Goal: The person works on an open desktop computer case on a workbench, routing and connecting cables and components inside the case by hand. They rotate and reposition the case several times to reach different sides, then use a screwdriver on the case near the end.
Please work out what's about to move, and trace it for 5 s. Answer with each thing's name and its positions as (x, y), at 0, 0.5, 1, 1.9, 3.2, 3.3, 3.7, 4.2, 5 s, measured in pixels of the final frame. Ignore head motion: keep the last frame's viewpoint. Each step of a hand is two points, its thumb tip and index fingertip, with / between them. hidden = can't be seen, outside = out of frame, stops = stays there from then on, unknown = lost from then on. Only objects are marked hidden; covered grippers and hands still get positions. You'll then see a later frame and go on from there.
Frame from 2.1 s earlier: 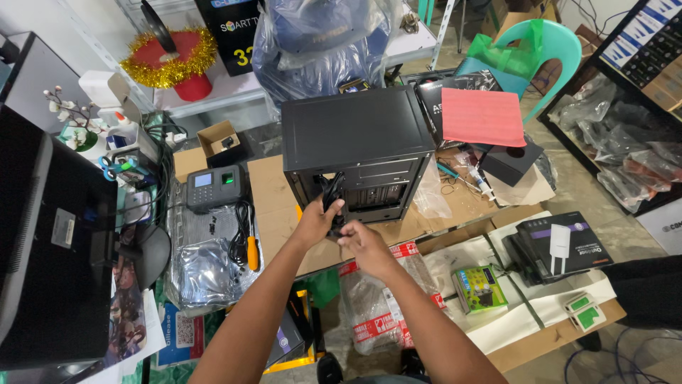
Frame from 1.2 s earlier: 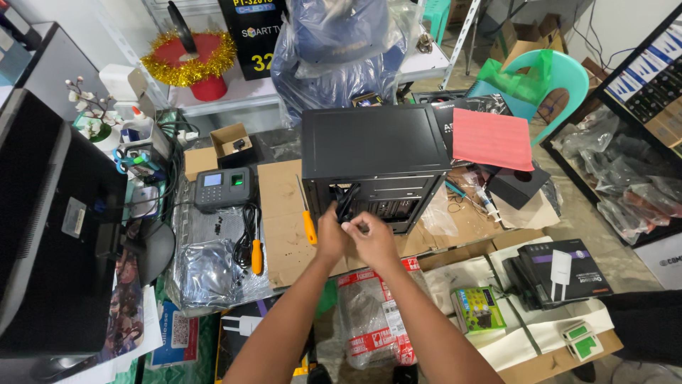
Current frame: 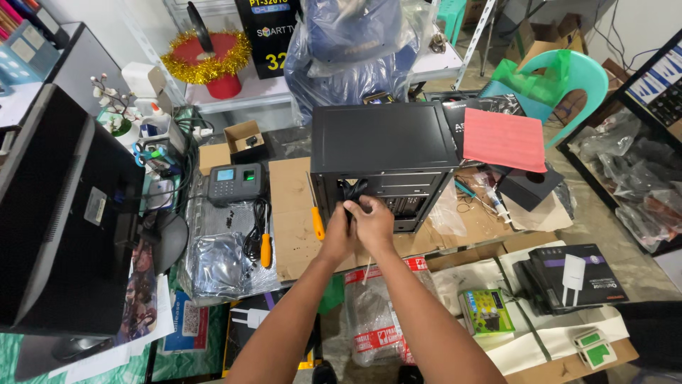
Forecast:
white zip tie: (368, 267) (392, 242) (376, 211) (364, 205) (352, 223) stops
right hand: (347, 203)/(362, 200) (391, 229)/(382, 225) (371, 208)/(368, 207) (363, 210)/(360, 207) (357, 229)/(356, 222) stops

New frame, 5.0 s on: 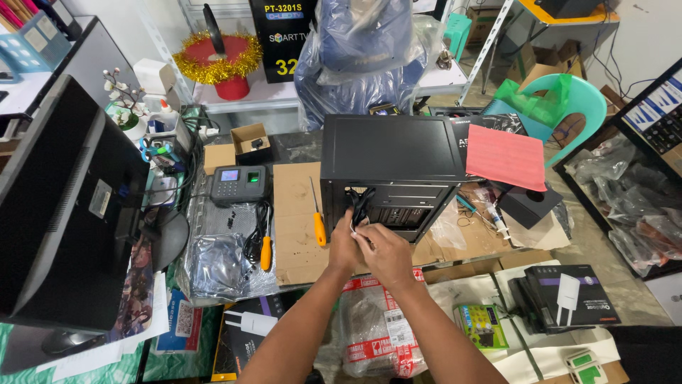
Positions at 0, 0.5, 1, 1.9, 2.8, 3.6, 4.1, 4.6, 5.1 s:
white zip tie: (355, 229) (356, 227) (357, 226) (365, 224) (370, 222) (368, 222) (366, 222) (359, 221) (353, 218)
left hand: (365, 230)/(354, 207) (364, 226)/(355, 209) (364, 232)/(353, 207) (356, 231)/(351, 204) (355, 237)/(358, 198) (355, 236)/(360, 197) (361, 235)/(351, 197) (362, 230)/(357, 231) (359, 230)/(360, 232)
right hand: (355, 235)/(358, 229) (357, 242)/(353, 229) (362, 242)/(359, 236) (373, 231)/(372, 227) (382, 230)/(380, 225) (379, 228)/(376, 224) (375, 229)/(376, 224) (375, 227)/(375, 224) (369, 230)/(371, 226)

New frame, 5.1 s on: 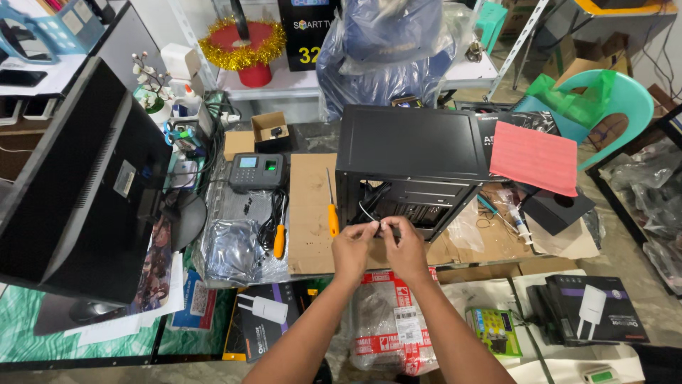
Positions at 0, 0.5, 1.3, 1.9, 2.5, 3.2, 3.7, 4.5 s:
white zip tie: (368, 212) (382, 218) (362, 207) (377, 217) (378, 217) (378, 217) (378, 219) (380, 222)
left hand: (374, 225)/(374, 226) (378, 218)/(382, 218) (335, 197)/(333, 195) (364, 225)/(372, 220) (367, 221)/(371, 216) (367, 220)/(371, 215) (372, 219)/(374, 217) (372, 225)/(371, 218)

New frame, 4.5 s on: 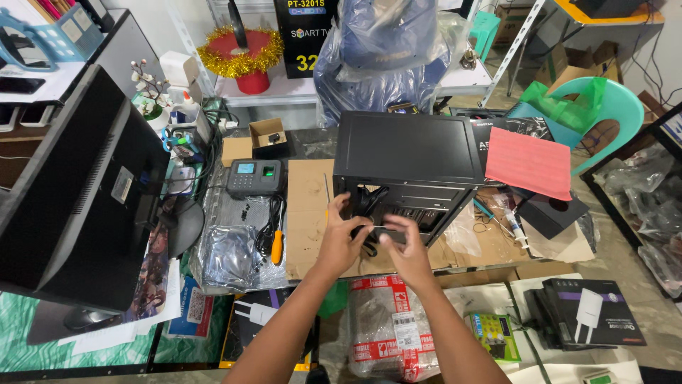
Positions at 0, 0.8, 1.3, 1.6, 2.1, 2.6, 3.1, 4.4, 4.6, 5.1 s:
left hand: (370, 230)/(368, 223) (364, 236)/(351, 214) (364, 232)/(353, 206) (368, 232)/(354, 205) (367, 229)/(353, 208) (376, 227)/(350, 208) (364, 217)/(349, 205) (366, 220)/(360, 210) (368, 221)/(357, 208) (370, 222)/(357, 204)
right hand: (383, 237)/(390, 220) (369, 219)/(376, 226) (369, 225)/(373, 217) (371, 222)/(370, 218) (377, 219)/(377, 220) (379, 221)/(375, 217) (405, 224)/(407, 226) (377, 232)/(377, 231) (377, 236)/(390, 226) (368, 239)/(368, 239)

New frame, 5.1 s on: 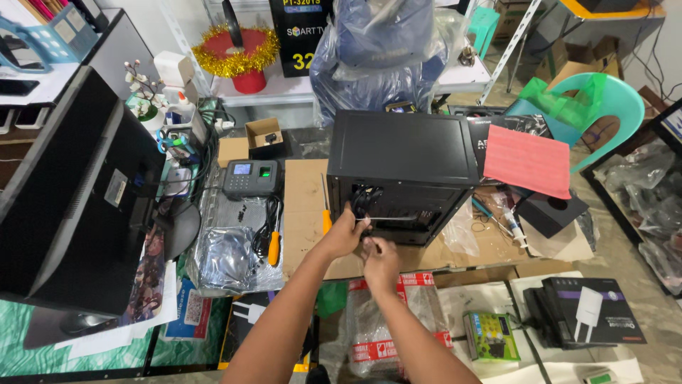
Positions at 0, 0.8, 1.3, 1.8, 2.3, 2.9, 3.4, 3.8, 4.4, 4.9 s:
black cable bundle: (361, 210) (360, 206) (358, 208) (360, 208) (359, 208) (355, 210) (340, 215) (337, 219) (339, 215) (347, 215)
white zip tie: (382, 219) (365, 219) (370, 222) (364, 217) (364, 220) (361, 220) (384, 221) stops
white zip tie: hidden hidden hidden hidden hidden hidden hidden hidden (450, 261) (469, 274)
left hand: (368, 222)/(355, 204) (366, 218)/(358, 208) (360, 223)/(354, 223) (361, 219)/(361, 217) (360, 229)/(352, 217) (346, 230)/(331, 221) (335, 235)/(325, 228) (332, 241)/(323, 234) (334, 235)/(328, 231) (348, 240)/(347, 232)
right hand: (366, 238)/(366, 239) (379, 231)/(378, 224) (378, 227)/(383, 229) (374, 220)/(371, 218) (368, 218)/(369, 220) (366, 238)/(362, 228) (440, 261)/(439, 255) (437, 246)/(439, 249) (447, 260)/(449, 261) (474, 287)/(480, 289)

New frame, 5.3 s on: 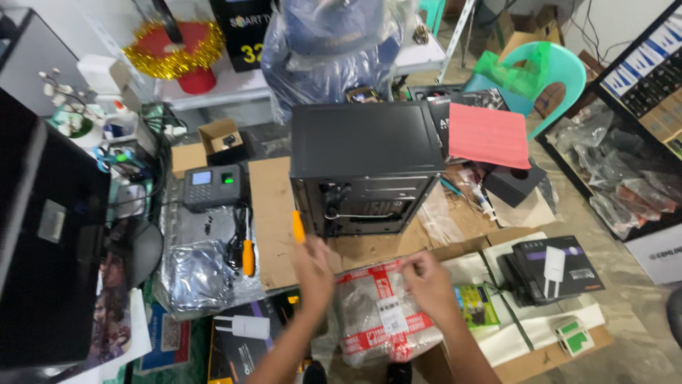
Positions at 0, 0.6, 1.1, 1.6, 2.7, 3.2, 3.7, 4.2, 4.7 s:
white zip tie: (386, 262) (359, 258) (355, 248) (347, 219) (345, 231) stops
left hand: (334, 248)/(324, 241) (343, 240)/(340, 233) (327, 227)/(325, 220) (327, 203)/(334, 213) (334, 238)/(340, 234) (344, 240)/(342, 234) stops
right hand: (403, 265)/(404, 267) (375, 277)/(369, 273) (386, 268)/(379, 266) (362, 225)/(360, 223) (356, 238)/(352, 233) (365, 234)/(361, 230) (361, 234)/(359, 232) stops

